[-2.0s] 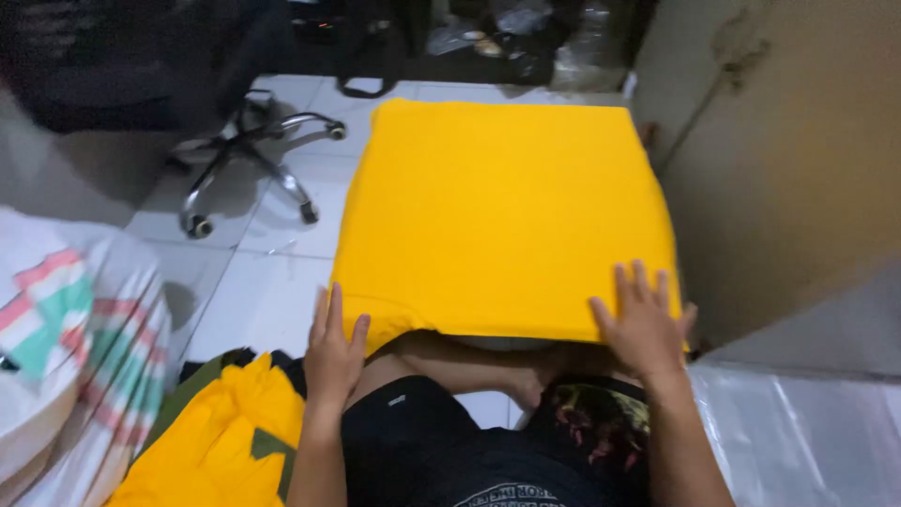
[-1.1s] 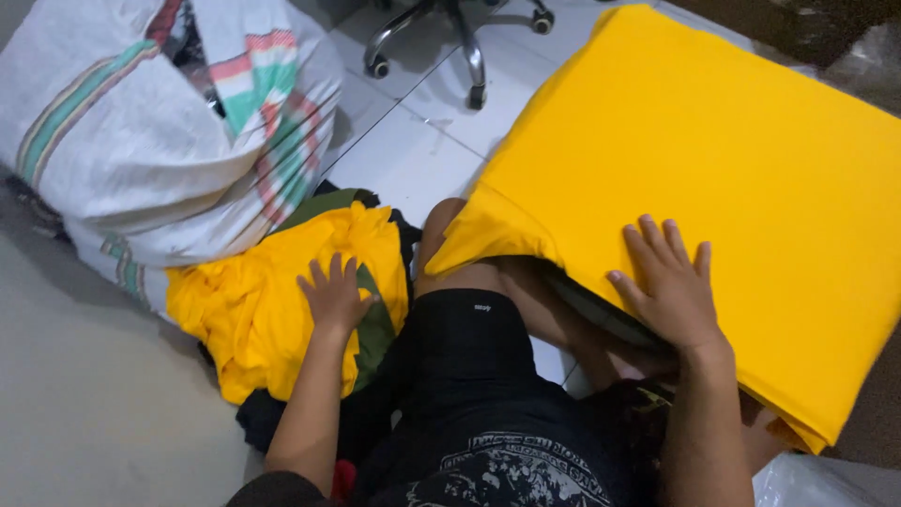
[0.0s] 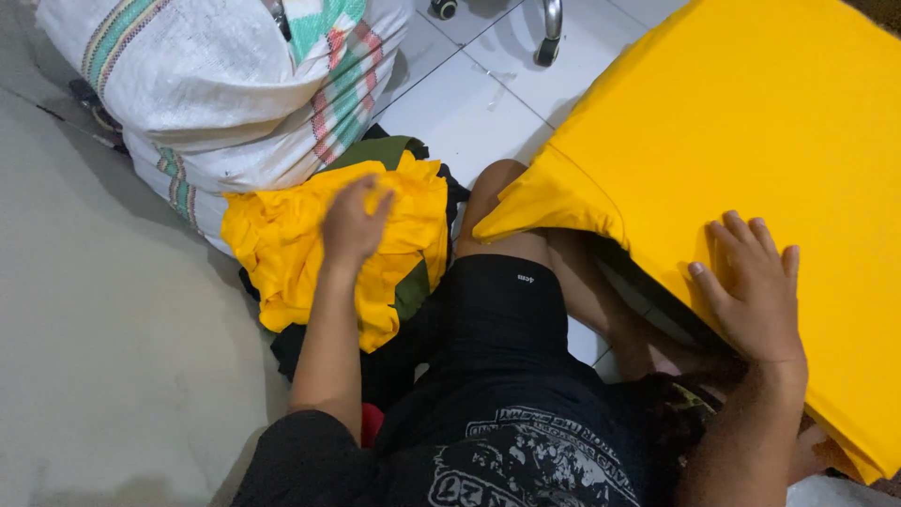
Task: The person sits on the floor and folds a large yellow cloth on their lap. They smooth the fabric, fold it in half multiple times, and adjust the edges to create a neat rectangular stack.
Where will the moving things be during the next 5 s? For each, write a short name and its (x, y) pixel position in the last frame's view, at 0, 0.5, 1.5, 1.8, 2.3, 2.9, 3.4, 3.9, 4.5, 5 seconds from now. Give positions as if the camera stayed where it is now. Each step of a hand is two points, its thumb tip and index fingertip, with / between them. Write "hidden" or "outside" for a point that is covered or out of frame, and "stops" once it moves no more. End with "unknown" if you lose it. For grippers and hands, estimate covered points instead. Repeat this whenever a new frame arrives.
yellow T-shirt: (338, 256) (331, 260) (548, 340) (678, 297) outside (883, 106) (880, 105) outside (897, 152) outside
left hand: (392, 193)/(377, 178) (337, 206)/(330, 213) (547, 302)/(532, 293) (568, 248)/(610, 216) (848, 61)/(889, 32) (729, 50)/(736, 44) (799, 79)/(814, 68) outside (795, 25)/(777, 38) outside
right hand: (695, 267)/(707, 231) (687, 267)/(706, 228) (623, 330)/(657, 277) (605, 337)/(614, 300) outside outside outside outside outside outside

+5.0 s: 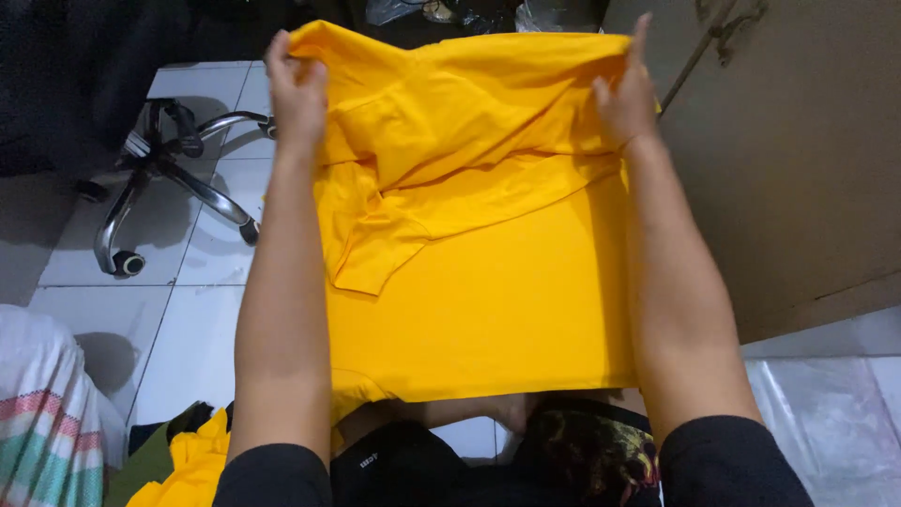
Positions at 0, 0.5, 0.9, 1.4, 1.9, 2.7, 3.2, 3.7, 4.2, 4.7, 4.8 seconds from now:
yellow T-shirt: (458, 134) (462, 158) (456, 153) (459, 159) (471, 177) (470, 251) (459, 255) (464, 252) (474, 242) (457, 224) (461, 234)
left hand: (313, 66)/(283, 32) (424, 207)/(415, 184) (408, 225)/(406, 214) (424, 241)/(417, 225) (317, 270)/(313, 242) (235, 400)/(241, 399) (238, 360)/(249, 351) (311, 183)/(295, 184) (307, 176)/(295, 184) (245, 175)/(242, 184) (260, 193)/(252, 205)
right hand: (600, 76)/(648, 14) (507, 178)/(521, 154) (537, 194)/(533, 174) (606, 160)/(616, 146) (653, 225)/(658, 219) (714, 350)/(705, 338) (710, 280)/(702, 270) (378, 126)/(374, 110) (351, 92)/(356, 81) (371, 24)/outside (369, 65)/(392, 42)

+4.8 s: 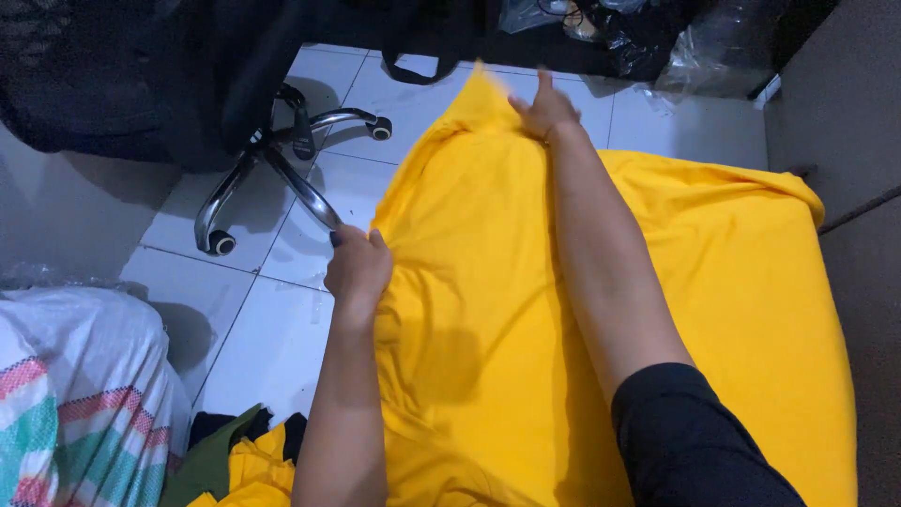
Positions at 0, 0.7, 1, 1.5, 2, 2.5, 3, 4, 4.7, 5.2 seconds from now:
yellow T-shirt: (577, 317) (583, 326) (585, 333) (584, 333) (585, 336) (588, 346) (587, 355) (583, 344) (600, 370) (584, 340)
left hand: (371, 232)/(359, 239) (381, 235)/(370, 261) (382, 237)/(371, 276) (364, 318)/(376, 310) (320, 325)/(342, 316) (330, 395)/(350, 376) (333, 423)/(340, 437) (311, 462)/(324, 451) (284, 460)/(286, 457) (321, 483)/(324, 449)
right hand: (510, 98)/(540, 73) (498, 136)/(513, 150) (506, 111)/(517, 119) (402, 199)/(395, 191) (389, 183)/(389, 175) (426, 237)/(420, 209) (611, 333)/(613, 281) outside outside outside

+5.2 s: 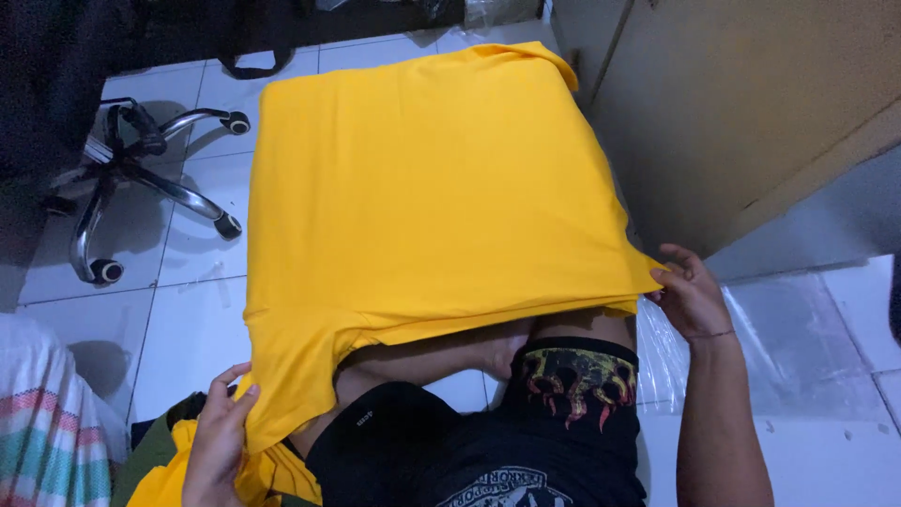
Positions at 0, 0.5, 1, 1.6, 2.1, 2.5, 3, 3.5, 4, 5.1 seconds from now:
yellow T-shirt: (434, 204) (437, 220) (421, 232) (433, 219) (431, 204) (429, 201) (424, 201) (419, 205) (426, 200) (427, 203)
left hand: (252, 385)/(249, 363) (375, 162)/(360, 143) (396, 138)/(385, 116) (401, 140)/(389, 119) (427, 190)/(413, 157) (360, 283)/(341, 243) (357, 321)/(360, 322) (389, 346)/(368, 313) (305, 338)/(302, 320) (217, 256)/(221, 252)
right hand: (651, 272)/(661, 248) (564, 87)/(573, 62) (551, 10)/(552, 10) (517, 33)/(524, 21) (446, 139)/(449, 111) (554, 208)/(562, 174) (421, 344)/(414, 296) (590, 260)/(566, 241) (617, 270)/(617, 247) (619, 167)/(615, 138)

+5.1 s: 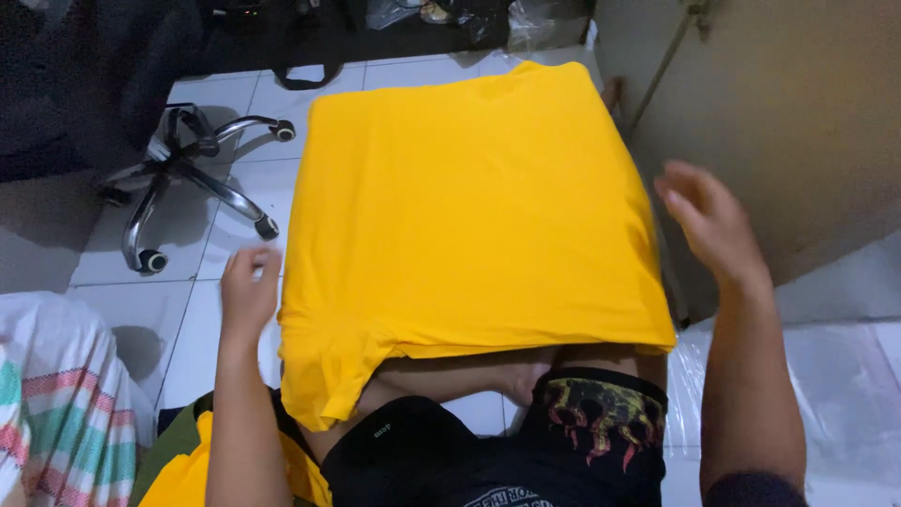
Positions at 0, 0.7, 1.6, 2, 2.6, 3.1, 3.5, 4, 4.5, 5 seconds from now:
yellow T-shirt: (472, 218) (467, 237) (461, 241) (464, 238) (466, 230) (471, 230) (473, 232) (478, 219) (474, 212) (467, 217)
left hand: (273, 252)/(275, 249) (306, 120)/(320, 152) (288, 126)/(294, 145) (303, 98)/(302, 107) (321, 122)/(328, 137) (328, 142)/(325, 167) (306, 148)/(328, 186) (307, 193)/(302, 220) (286, 242)/(301, 249) (281, 294)/(281, 278)
right hand: (669, 197)/(667, 168) (588, 64)/(595, 91) (599, 83)/(603, 103) (617, 78)/(614, 89) (604, 40)/(621, 32) (473, 95)/(492, 75) (540, 91)/(574, 73) (406, 213)/(402, 176) (305, 323)/(286, 285) (371, 417)/(319, 386)

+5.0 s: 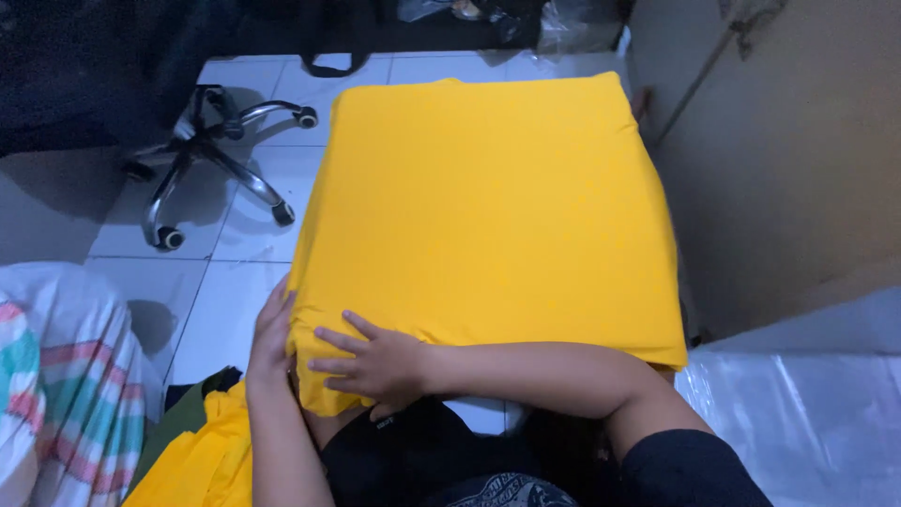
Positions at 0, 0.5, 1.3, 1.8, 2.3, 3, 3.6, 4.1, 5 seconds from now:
left hand: (296, 289)/(296, 272) (337, 254)/(310, 232) (491, 178)/(479, 149) (491, 183)/(483, 150) (437, 153)/(420, 122) (429, 164)/(408, 135) (376, 158)/(341, 148) (459, 209)/(450, 180) (440, 298)/(425, 256)
right hand: (377, 419)/(328, 384) (521, 311)/(524, 258) (585, 119)/(636, 102) (519, 134)/(528, 105) (512, 133)/(528, 97) (512, 165)/(523, 128) (596, 138)/(636, 123) (525, 192)/(534, 161) (477, 302)/(483, 258)

